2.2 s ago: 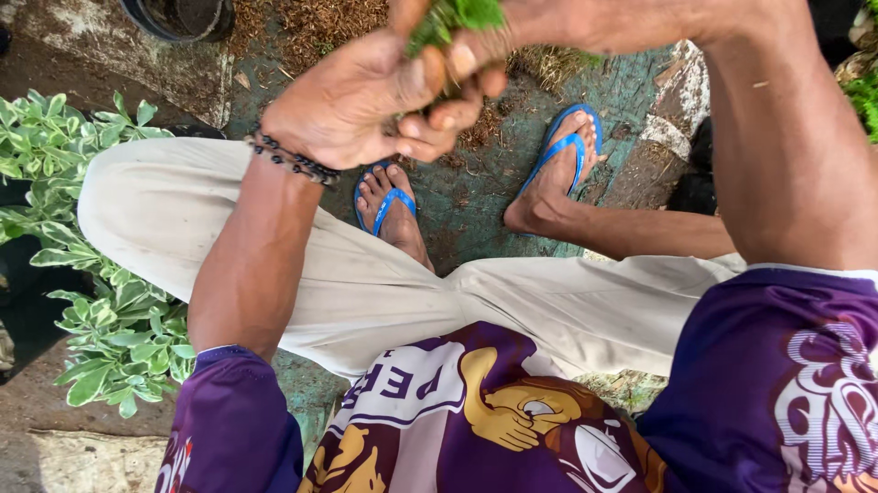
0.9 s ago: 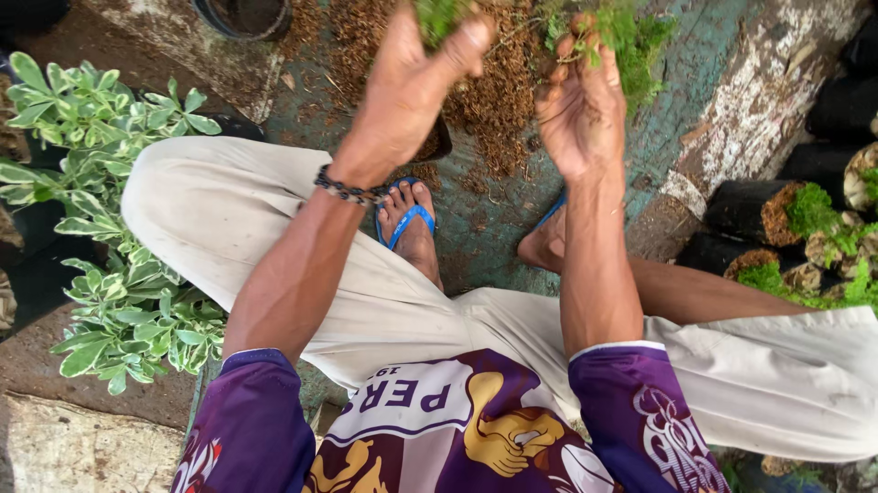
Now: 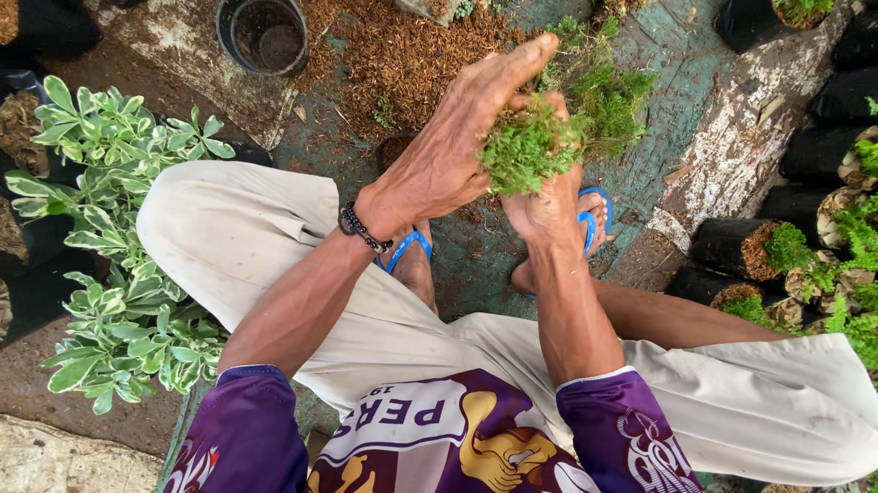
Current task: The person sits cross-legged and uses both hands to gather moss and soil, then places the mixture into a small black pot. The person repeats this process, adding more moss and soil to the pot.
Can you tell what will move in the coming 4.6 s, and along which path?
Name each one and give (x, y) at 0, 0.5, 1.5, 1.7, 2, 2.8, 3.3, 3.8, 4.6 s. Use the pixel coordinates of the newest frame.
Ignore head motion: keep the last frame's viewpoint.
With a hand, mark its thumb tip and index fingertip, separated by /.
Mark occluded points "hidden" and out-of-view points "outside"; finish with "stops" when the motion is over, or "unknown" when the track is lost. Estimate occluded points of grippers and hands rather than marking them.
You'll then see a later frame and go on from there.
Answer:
bunch of green moss: (528, 148) (508, 120) (509, 137) (495, 116) (479, 95) (418, 79) (434, 66) (423, 35) (481, 80)
green moss clump: hidden hidden hidden hidden (627, 119) (627, 119) (619, 87) (463, 58) hidden
left hand: (536, 166)/(533, 69) (532, 158)/(531, 90) (506, 162)/(511, 110) (507, 147)/(480, 47) (496, 121)/(496, 84) (453, 92)/(456, 86) (462, 83)/(458, 69) (443, 81)/(450, 35) (492, 132)/(484, 62)
right hand: (537, 124)/(534, 99) (515, 134)/(530, 107) (534, 91)/(548, 93) (525, 95)/(537, 91) (509, 104)/(508, 88) (538, 106)/(543, 91) (583, 90)/(594, 76) (499, 90)/(522, 69) (506, 117)/(505, 92)

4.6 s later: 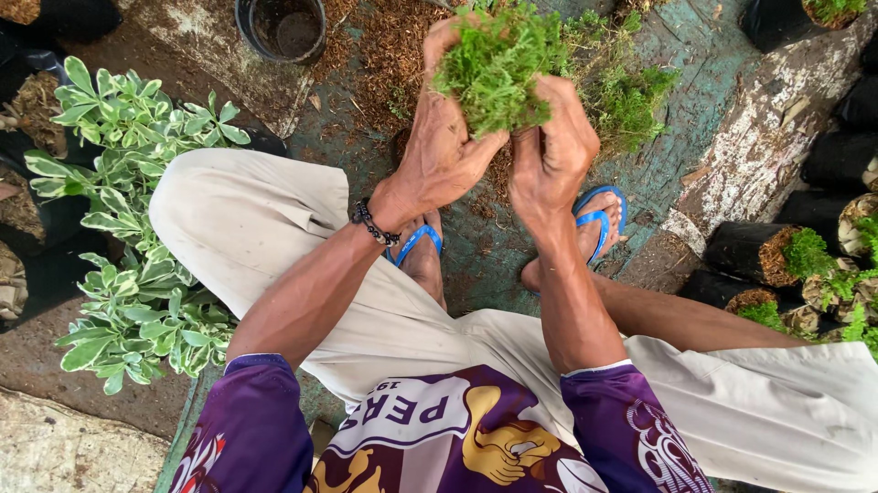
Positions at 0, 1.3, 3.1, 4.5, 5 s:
bunch of green moss: (499, 68) (540, 81) (447, 84) (467, 64) (466, 75)
green moss clump with roots: hidden hidden (634, 109) (545, 49) (557, 50)
left hand: (509, 122)/(503, 50) (498, 158)/(475, 17) (482, 148)/(483, 104) (503, 78)/(498, 64) (480, 88)/(470, 61)
right hand: (523, 107)/(524, 81) (520, 96)/(529, 57) (711, 78)/(665, 73) (535, 78)/(533, 54) (546, 68)/(549, 66)

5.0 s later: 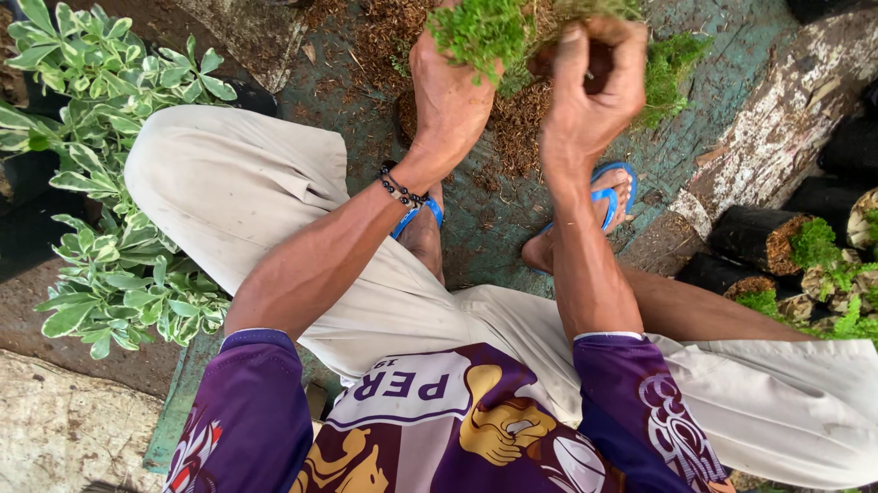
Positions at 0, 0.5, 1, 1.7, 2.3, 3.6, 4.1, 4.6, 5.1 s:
bunch of green moss: (483, 34) (505, 51) (476, 36) (533, 75) (539, 75) (493, 19) (519, 53) (544, 69) (554, 137)
green moss clump with roots: (593, 11) (599, 18) (650, 40) (596, 51) hidden hidden hidden hidden hidden
left hand: (498, 50)/(490, 18) (518, 85)/(497, 29) (533, 81)/(544, 30) (554, 122)/(555, 6) (551, 100)/(562, 39) (532, 60)/(556, 12) (537, 69)/outside (519, 79)/(531, 10) (550, 172)/(575, 98)
right hand: (578, 33)/(582, 30) (562, 42)/(572, 28) (593, 65)/(601, 55) (553, 76)/(545, 68) (557, 61)/(540, 43) (523, 58)/(531, 40) (560, 67)/(566, 30) (585, 48)/(589, 12) outside

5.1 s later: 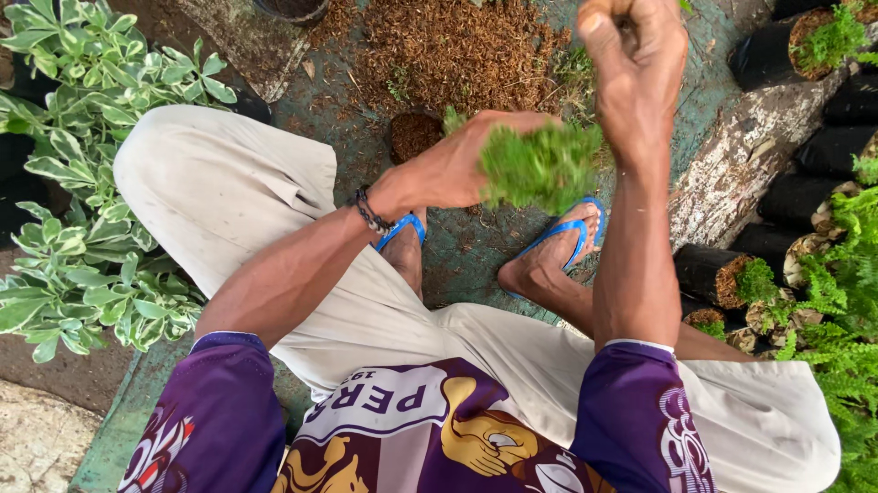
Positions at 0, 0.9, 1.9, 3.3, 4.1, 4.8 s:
bunch of green moss: (540, 164) (425, 33) (458, 57) (477, 80) (402, 125) (404, 137)
left hand: (535, 194)/(560, 132) outside (452, 35)/(482, 21) (491, 109)/(474, 85) (409, 116)/(401, 114) (404, 123)/(388, 113)
right hand: (583, 17)/(591, 31) (519, 104)/(511, 112) (446, 91)/(504, 32) (495, 100)/(496, 74) (423, 128)/(419, 115) (418, 145)/(416, 132)

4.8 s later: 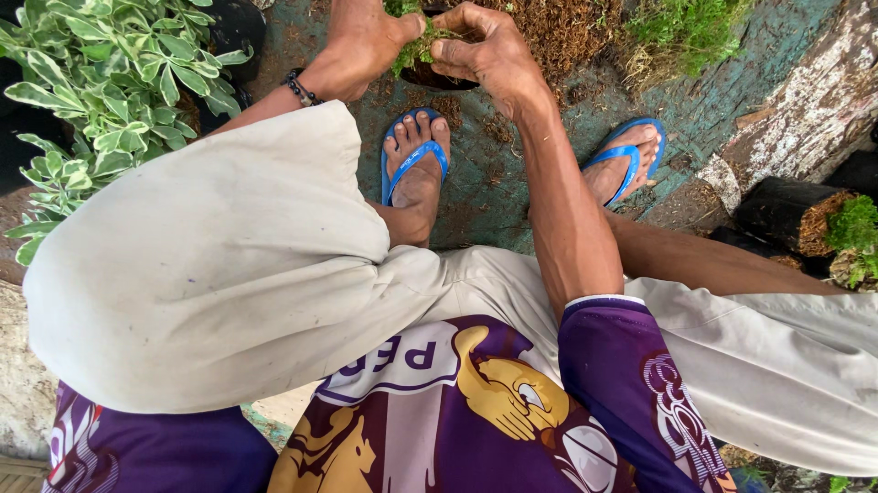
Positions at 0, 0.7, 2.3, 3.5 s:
bunch of green moss: (418, 38) (410, 50) (429, 46) (452, 29)
left hand: (419, 19)/(400, 7) (417, 40)/(412, 30) (441, 90)/(447, 72) (444, 81)/(449, 65)
right hand: (434, 47)/(433, 30) (434, 55)/(432, 36) outside (484, 28)/(461, 12)

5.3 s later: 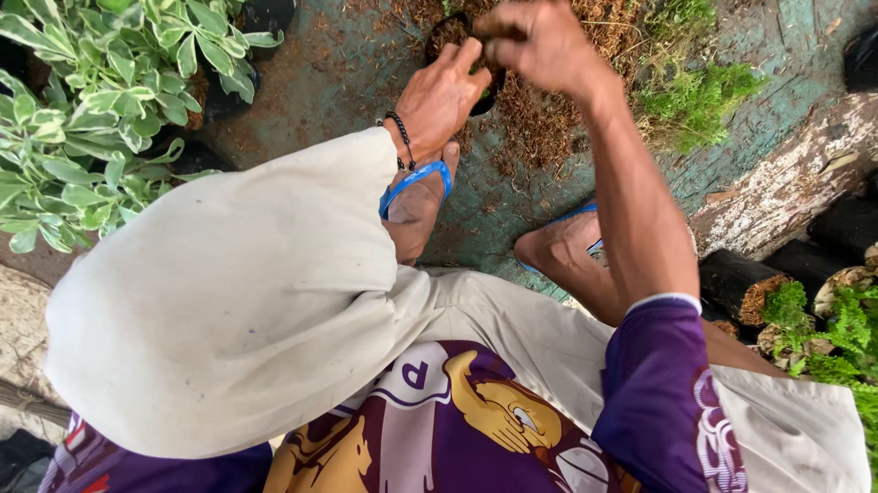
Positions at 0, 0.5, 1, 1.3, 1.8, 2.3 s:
bunch of green moss: hidden (485, 51) (481, 34) (487, 28) (487, 53) (470, 84)
handful of brown potting soil: hidden (525, 8) (499, 77) (483, 83) hidden hidden
left hand: (475, 91)/(475, 83) (463, 37)/(488, 22) (472, 38)/(475, 32) (477, 32)/(464, 34) (480, 45)/(485, 35) (459, 105)/(475, 82)
right hand: (500, 45)/(491, 21) outside (494, 72)/(509, 45) (516, 104)/(510, 52) (505, 124)/(487, 89) (521, 77)/(524, 19)

